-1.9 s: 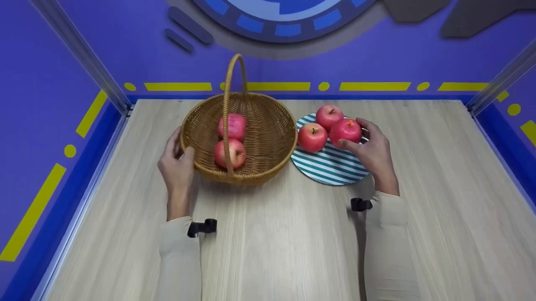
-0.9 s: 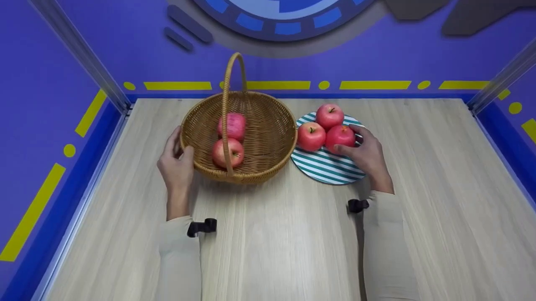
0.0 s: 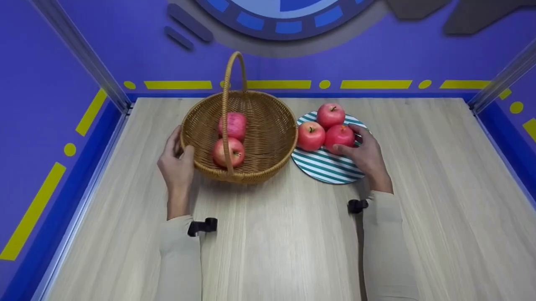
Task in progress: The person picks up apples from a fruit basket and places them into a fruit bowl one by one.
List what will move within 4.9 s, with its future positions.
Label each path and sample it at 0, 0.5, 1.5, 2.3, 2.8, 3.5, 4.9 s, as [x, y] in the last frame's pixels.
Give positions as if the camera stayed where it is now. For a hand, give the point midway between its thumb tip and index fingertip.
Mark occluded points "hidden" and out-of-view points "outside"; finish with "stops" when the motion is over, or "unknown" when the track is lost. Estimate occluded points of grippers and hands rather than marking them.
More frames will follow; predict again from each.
red apple: [229, 153] [229, 153] [229, 153] [229, 153] [229, 153] [229, 153] [243, 156]
wicker basket with handle: [239, 137] [239, 137] [239, 137] [239, 137] [229, 134] stops
left hand: [187, 139] [187, 139] [187, 139] [187, 138] [175, 137] stops
right hand: [345, 139] [347, 137] [329, 130] [300, 133] [281, 139] [251, 155] [245, 157]

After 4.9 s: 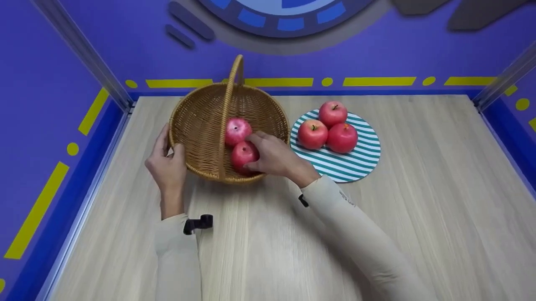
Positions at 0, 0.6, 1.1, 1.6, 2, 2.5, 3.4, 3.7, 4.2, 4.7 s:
red apple: [245, 157] [250, 150] [259, 145] [271, 145] [288, 138] [317, 129] [350, 121] [360, 121] [370, 123] [374, 129]
right hand: [247, 156] [252, 150] [264, 146] [278, 146] [293, 141] [321, 129] [356, 122] [366, 122] [376, 124] [381, 128]

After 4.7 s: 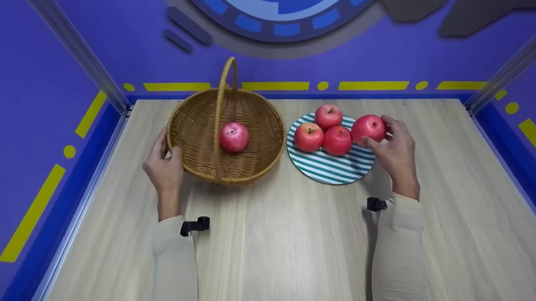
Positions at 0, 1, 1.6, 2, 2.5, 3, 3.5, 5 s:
right hand: [375, 131] [377, 137] [374, 140] [371, 141] [372, 141] [373, 140] [374, 132] [294, 124]

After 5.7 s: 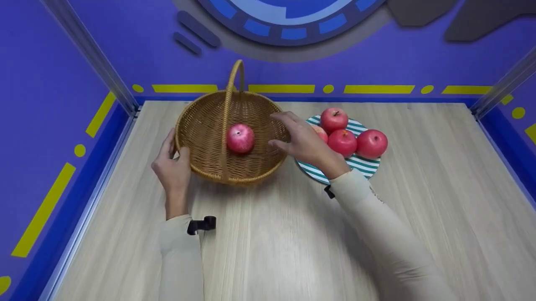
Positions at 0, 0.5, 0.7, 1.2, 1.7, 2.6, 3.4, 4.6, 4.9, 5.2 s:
pinkish-red apple: [240, 139] [240, 139] [240, 139] [241, 139] [242, 139] [241, 140] [251, 131] [320, 141] [332, 154] [337, 163]
right hand: [273, 134] [260, 136] [255, 137] [246, 137] [245, 138] [242, 139] [255, 131] [327, 144] [339, 156] [344, 164]

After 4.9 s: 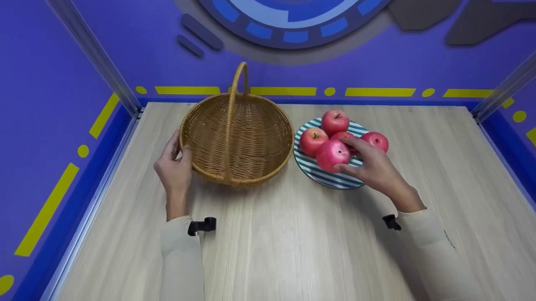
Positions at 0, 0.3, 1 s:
pinkish-red apple: [333, 156] [338, 165] [342, 170]
right hand: [340, 158] [345, 167] [348, 171]

